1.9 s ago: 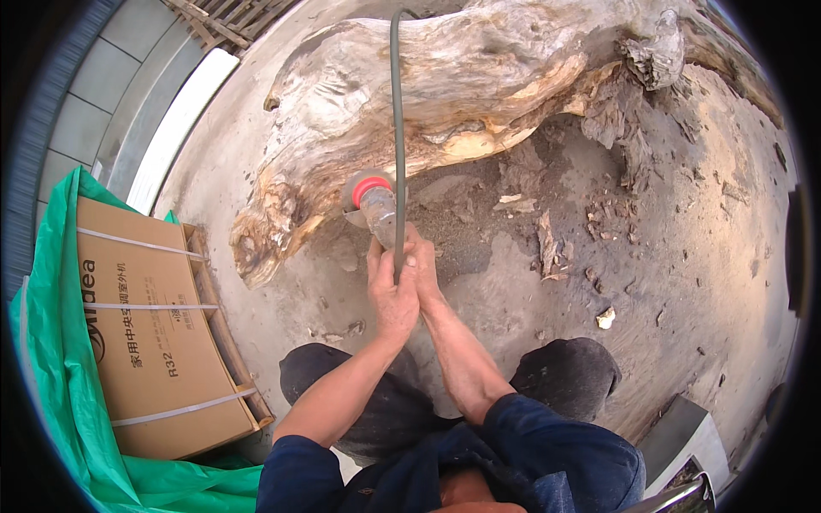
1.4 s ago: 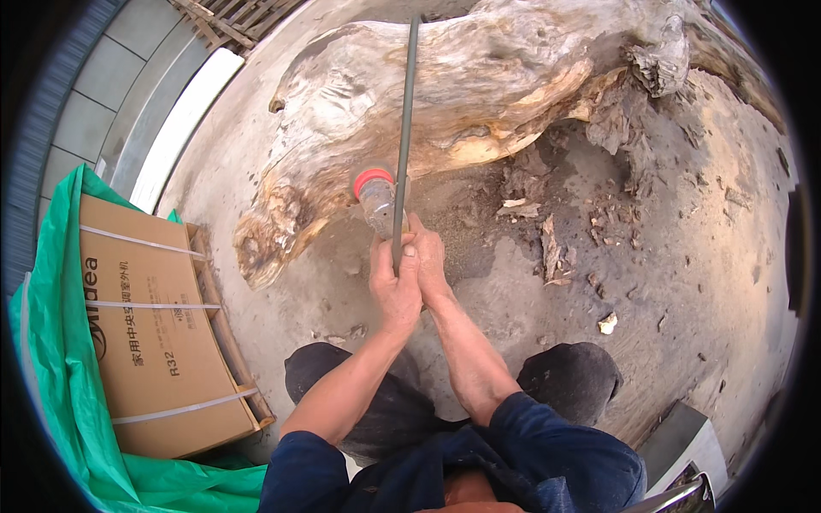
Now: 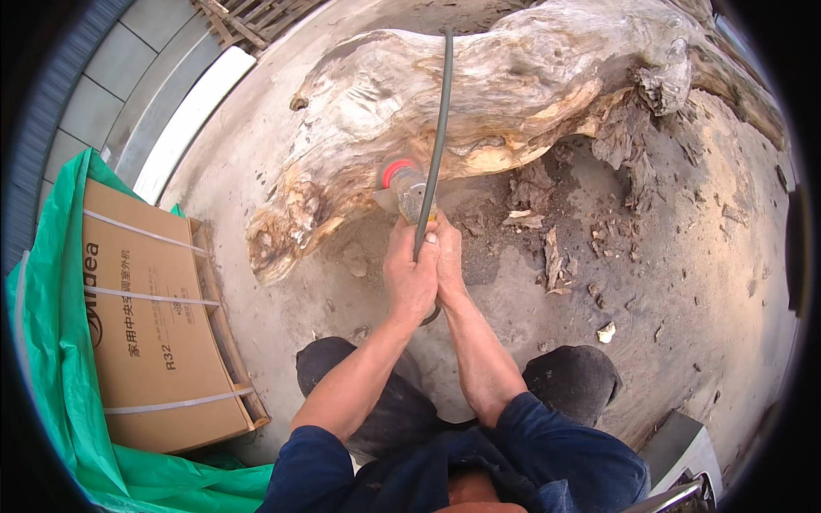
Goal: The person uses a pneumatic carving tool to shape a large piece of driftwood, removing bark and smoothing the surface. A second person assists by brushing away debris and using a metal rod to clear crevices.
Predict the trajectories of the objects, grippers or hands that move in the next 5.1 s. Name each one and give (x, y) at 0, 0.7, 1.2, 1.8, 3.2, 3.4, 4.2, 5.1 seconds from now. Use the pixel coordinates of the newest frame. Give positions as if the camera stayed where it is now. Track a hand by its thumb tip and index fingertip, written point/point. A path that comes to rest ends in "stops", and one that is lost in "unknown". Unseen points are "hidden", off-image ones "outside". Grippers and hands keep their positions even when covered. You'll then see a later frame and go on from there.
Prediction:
yellow pneumatic grinder with red head: (412, 200) (383, 212) (390, 212) (361, 223) (413, 210) (405, 215) (452, 203) (428, 213)
dark green air hose: (436, 160) (412, 169) (420, 168) (387, 180) (439, 163) (431, 170) (473, 161) (451, 170)
left hand: (429, 239)/(429, 231) (407, 250)/(408, 241) (403, 254)/(406, 244) (384, 259)/(386, 249) (426, 248)/(429, 238) (415, 257)/(418, 247) (458, 246)/(460, 237) (442, 257)/(442, 249)
right hand: (418, 224)/(420, 223) (394, 236)/(399, 237) (397, 238)/(401, 239) (376, 247)/(383, 246) (422, 235)/(420, 236) (411, 245)/(410, 240) (451, 231)/(450, 231) (433, 241)/(431, 236)

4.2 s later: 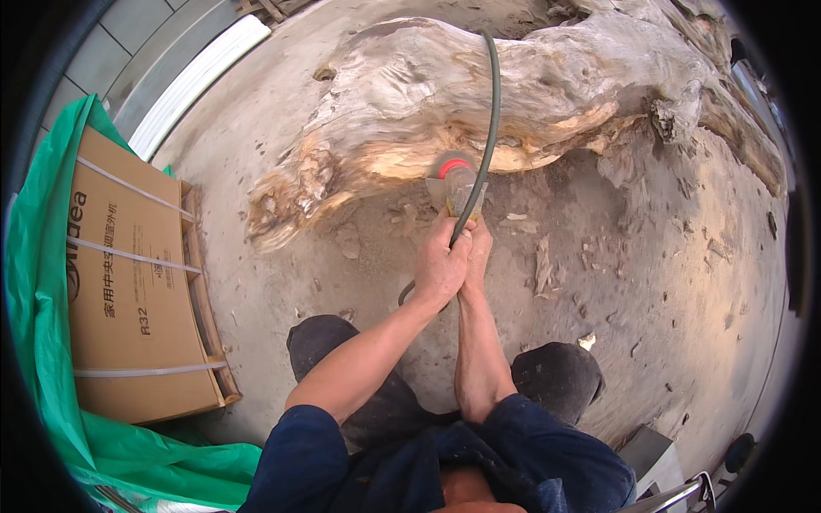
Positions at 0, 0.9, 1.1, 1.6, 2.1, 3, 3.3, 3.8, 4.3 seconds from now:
yellow pneumatic grinder with red head: (460, 195) (436, 201) (456, 202) (440, 211) (410, 221) (462, 229) (448, 227) (420, 235) (402, 239)
dark green air hose: (488, 156) (464, 163) (485, 167) (468, 166) (356, 188) (345, 172) (340, 170) (339, 180) (329, 185)
left hand: (463, 236)/(465, 229) (445, 245)/(446, 238) (462, 244)/(462, 239) (435, 256)/(438, 238) (353, 274)/(348, 261) (340, 220)/(335, 210) (337, 218)/(332, 210) (334, 222)/(330, 210) (326, 223)/(322, 210)
right hand: (456, 221)/(454, 222) (437, 229)/(434, 225) (450, 232)/(447, 229) (422, 235)/(431, 232) (394, 245)/(406, 235) (439, 240)/(444, 237) (424, 240)/(428, 236) (398, 254)/(399, 255) (382, 264)/(385, 260)

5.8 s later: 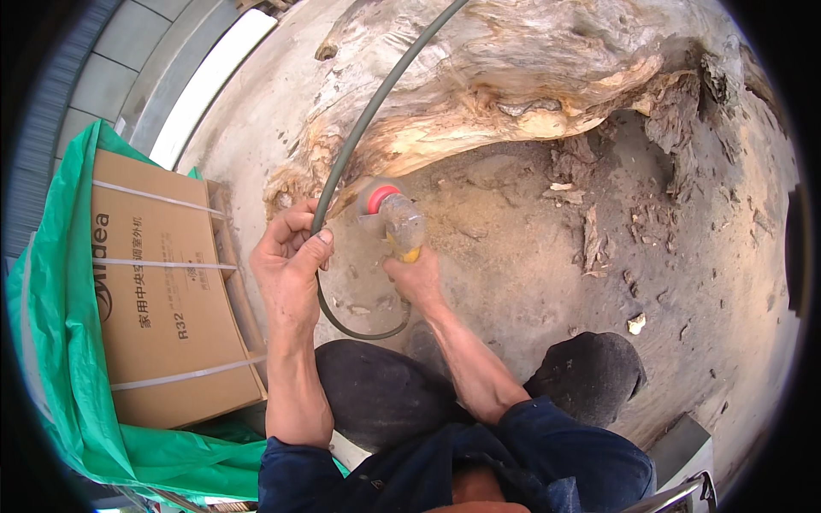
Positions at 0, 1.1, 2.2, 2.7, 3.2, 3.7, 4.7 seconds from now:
yellow pneumatic grinder with red head: (403, 231) (431, 241) (446, 219) (396, 236) (406, 229) (413, 231) (438, 234)
dark green air hose: (330, 186) (336, 186) (276, 182) (283, 192) (277, 192) (293, 194) (291, 179)
left hand: (327, 230)/(319, 215) (331, 239)/(326, 222) (274, 264)/(264, 240) (270, 275)/(257, 251) (271, 289)/(250, 256) (286, 282)/(266, 250) (301, 306)/(291, 266)
right hand: (388, 257)/(395, 249) (411, 255)/(414, 253) (428, 222)/(428, 220) (376, 245)/(374, 245) (384, 234)/(382, 234) (390, 239)/(388, 238) (425, 239)/(415, 231)

